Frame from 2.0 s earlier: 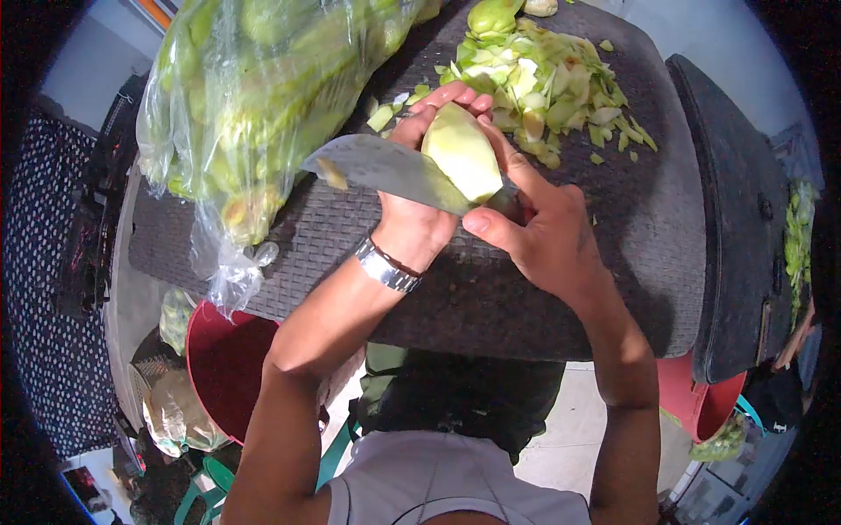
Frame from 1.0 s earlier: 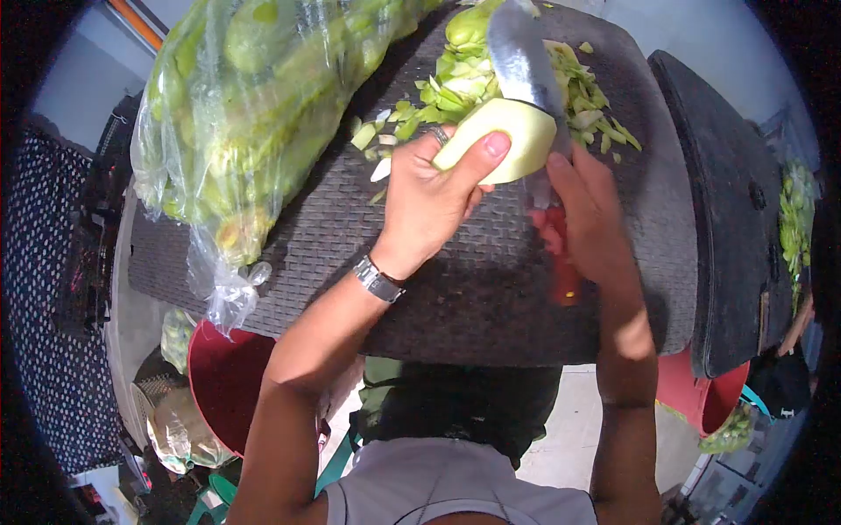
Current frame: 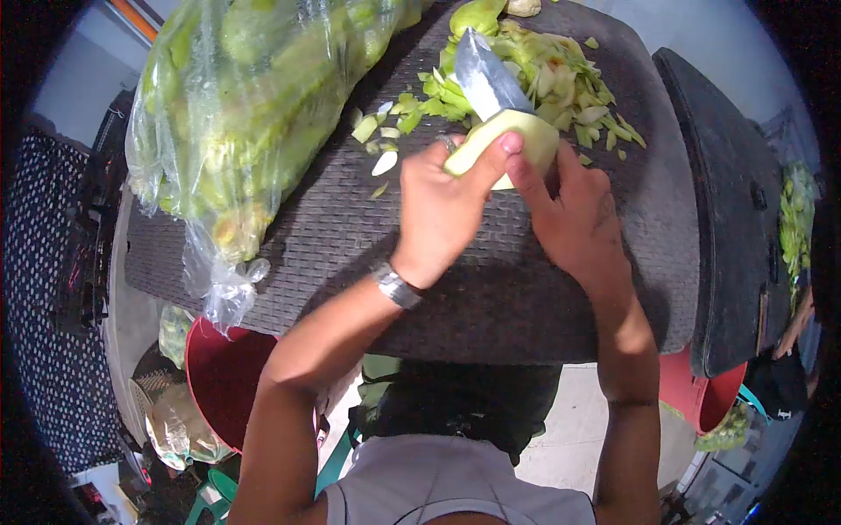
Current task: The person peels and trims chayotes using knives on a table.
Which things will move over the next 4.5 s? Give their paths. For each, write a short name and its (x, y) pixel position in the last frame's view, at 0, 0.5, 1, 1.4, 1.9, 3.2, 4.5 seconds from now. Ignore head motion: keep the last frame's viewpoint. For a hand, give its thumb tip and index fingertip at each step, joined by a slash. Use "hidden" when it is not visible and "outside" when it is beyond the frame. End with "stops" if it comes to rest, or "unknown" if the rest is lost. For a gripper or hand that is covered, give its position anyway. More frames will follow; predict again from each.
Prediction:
large knife with red wooden handle: (506, 100) (490, 95) (493, 208) (433, 116) (425, 115) (467, 162) (566, 106)
peeled chayote, cut down to a half: (507, 147) (511, 141) (468, 172) (471, 164) (468, 164) (444, 147) (482, 153)
left hand: (513, 137)/(499, 157) (500, 132)/(501, 151) (443, 128)/(491, 126) (429, 125)/(486, 127) (390, 108)/(482, 132) (409, 109)/(452, 118) (502, 176)/(479, 156)
right hand: (523, 179)/(527, 129) (504, 175)/(526, 135) (488, 211)/(474, 207) (459, 199)/(468, 178) (463, 193)/(475, 204) (497, 229)/(488, 192) (578, 147)/(605, 148)

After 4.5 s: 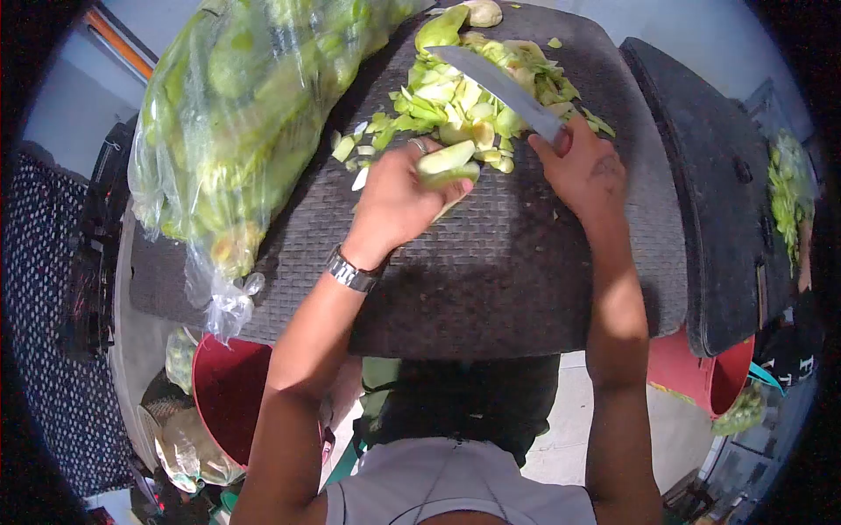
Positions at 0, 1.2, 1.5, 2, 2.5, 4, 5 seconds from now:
large knife with red wooden handle: (523, 105) (479, 104) (508, 99) (443, 157) (543, 81) (512, 126) (401, 194)
peeled chayote, cut down to a half: (445, 159) (431, 137) (459, 182) (463, 143) (447, 155) (411, 136) (352, 136)
peeled chayote half: (455, 179) (410, 192) stops
left hand: (466, 177)/(444, 162) (422, 127)/(419, 111) (483, 193)/(481, 168) (468, 182)/(478, 169) (466, 158)/(458, 139) (427, 145)/(393, 99) (297, 122)/(354, 106)
right hand: (539, 142)/(567, 139) (478, 153)/(489, 163) (485, 149)/(494, 159) (453, 187)/(489, 136) (546, 106)/(558, 134) (510, 153)/(554, 128) (422, 234)/(462, 228)

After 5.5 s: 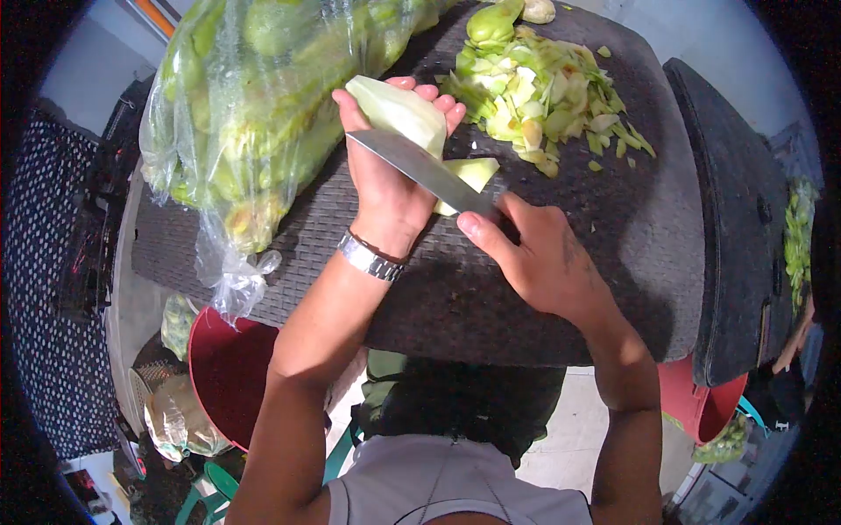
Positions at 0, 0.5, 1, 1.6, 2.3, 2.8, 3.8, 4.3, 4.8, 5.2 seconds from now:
large knife with red wooden handle: (449, 188) (452, 175) (489, 172) (502, 194) (495, 195) (491, 196) (488, 204) (486, 205) (578, 164) (614, 140)
peeled chayote, cut down to a half: (401, 115) (428, 121) (404, 123) (411, 122) (415, 128) (422, 133) (411, 132) (408, 132) (440, 137) (467, 160)
left hand: (334, 94)/(406, 86) (353, 101)/(432, 89) (349, 93)/(410, 85) (376, 76)/(421, 80) (386, 79)/(429, 81) (395, 80)/(443, 91) (377, 93)/(411, 96) (378, 96)/(423, 97) (398, 89)/(452, 103) (448, 104)/(486, 120)
right hand: (467, 239)/(491, 227) (475, 218)/(491, 212) (497, 195)/(472, 243) (507, 205)/(499, 140) (498, 211)/(489, 150) (494, 212)/(485, 152) (492, 207)/(478, 155) (489, 210)/(475, 160) (571, 142)/(566, 113) (607, 141)/(626, 99)

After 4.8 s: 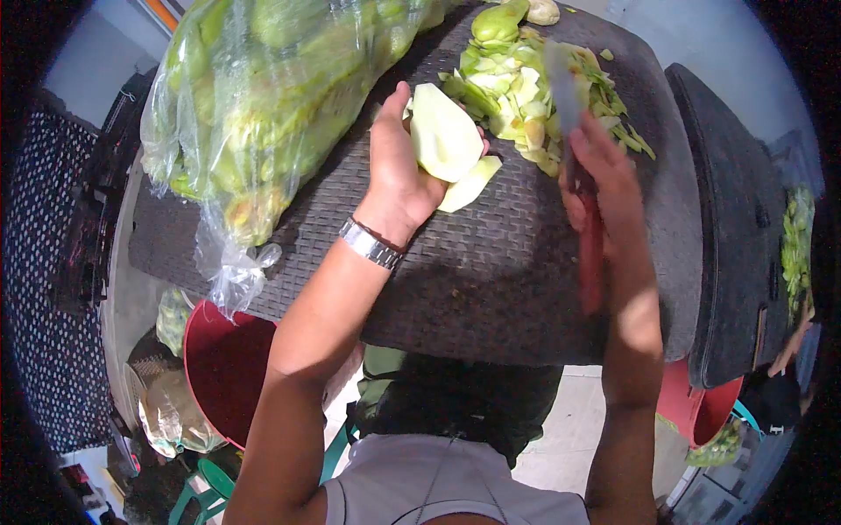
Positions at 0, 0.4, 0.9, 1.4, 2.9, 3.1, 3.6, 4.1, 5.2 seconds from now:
large knife with red wooden handle: (581, 164) (616, 141) (622, 143) (613, 141) (603, 146) (603, 143) (600, 162) (607, 155) (629, 155)
peeled chayote, cut down to a half: (444, 134) (471, 156) (332, 283) hidden hidden hidden hidden hidden hidden
peeled chayote half: (469, 185) (469, 185) (469, 185) (469, 185) (469, 185) (479, 177) (494, 154) (490, 131) (494, 104)
left hand: (404, 85)/(457, 100) (454, 101)/(491, 118) (339, 272)/(369, 248) (260, 351)/(246, 325) (487, 203)/(487, 157) (470, 205)/(471, 157) (507, 135)/(508, 124) (474, 86)/(508, 93) (483, 96)/(499, 96)
right hand: (575, 142)/(570, 113) (609, 142)/(628, 102) (613, 140)/(632, 112) (603, 138)/(619, 122) (583, 143)/(610, 123) (584, 144)/(610, 125) (596, 139)/(584, 131) (607, 142)/(588, 128) (638, 128)/(611, 117)

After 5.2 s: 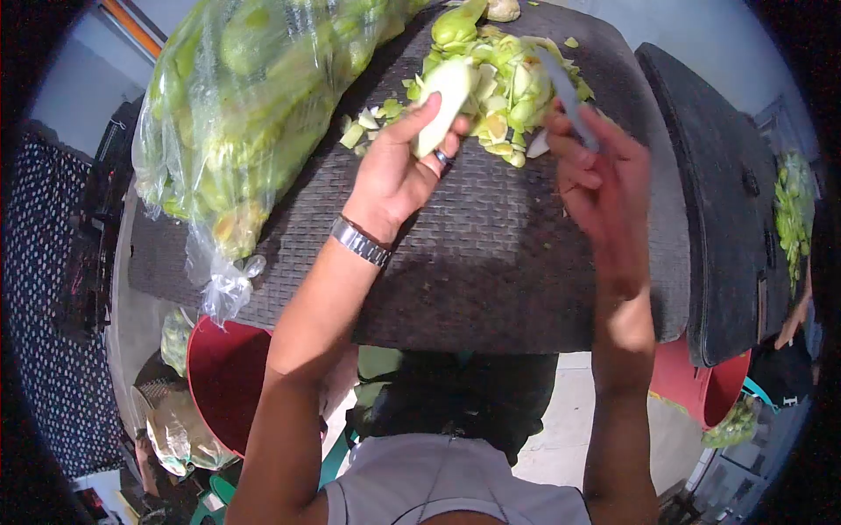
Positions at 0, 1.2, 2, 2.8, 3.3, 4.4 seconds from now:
large knife with red wooden handle: (582, 131) (553, 91) (559, 133) (490, 241) (488, 241) (492, 249)
peeled chayote half: (443, 102) (516, 167) (418, 134) (416, 121) (430, 129) (410, 128)
left hand: (431, 96)/(450, 94) (540, 179)/(527, 146) (402, 94)/(435, 100) (392, 87)/(426, 78) (407, 91)/(445, 84) (374, 96)/(417, 93)
right hand: (587, 103)/(559, 97) (563, 113)/(572, 116) (565, 105)/(543, 129) (492, 253)/(493, 195) (493, 254)/(495, 196) (504, 281)/(505, 204)

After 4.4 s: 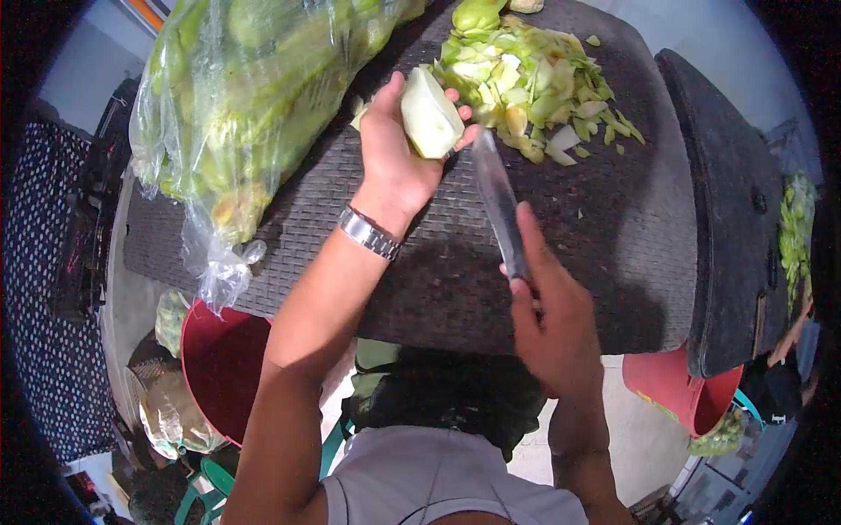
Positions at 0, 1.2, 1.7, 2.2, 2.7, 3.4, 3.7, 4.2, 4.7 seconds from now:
large knife with red wooden handle: (513, 249) (460, 210) (459, 191) (468, 184) (468, 189) (573, 131) (562, 137) stops
peeled chayote half: (430, 114) (430, 114) (447, 132) (443, 126) (446, 131) (466, 124) (460, 129) (452, 127) (453, 108)
left hand: (394, 78)/(440, 78) (375, 86)/(422, 84) (390, 99)/(436, 104) (388, 82)/(439, 102) (391, 82)/(445, 98) (459, 128)/(482, 97) (453, 90)/(478, 88) (447, 123)/(471, 96) (449, 102)/(465, 92)
right hand: (522, 283)/(530, 203) (495, 305)/(474, 219) (496, 290)/(474, 206) (497, 264)/(485, 186) (495, 266)/(480, 195) (567, 121)/(582, 86) (554, 135)/(568, 93) (549, 141)/(561, 97) (548, 139)/(561, 96)

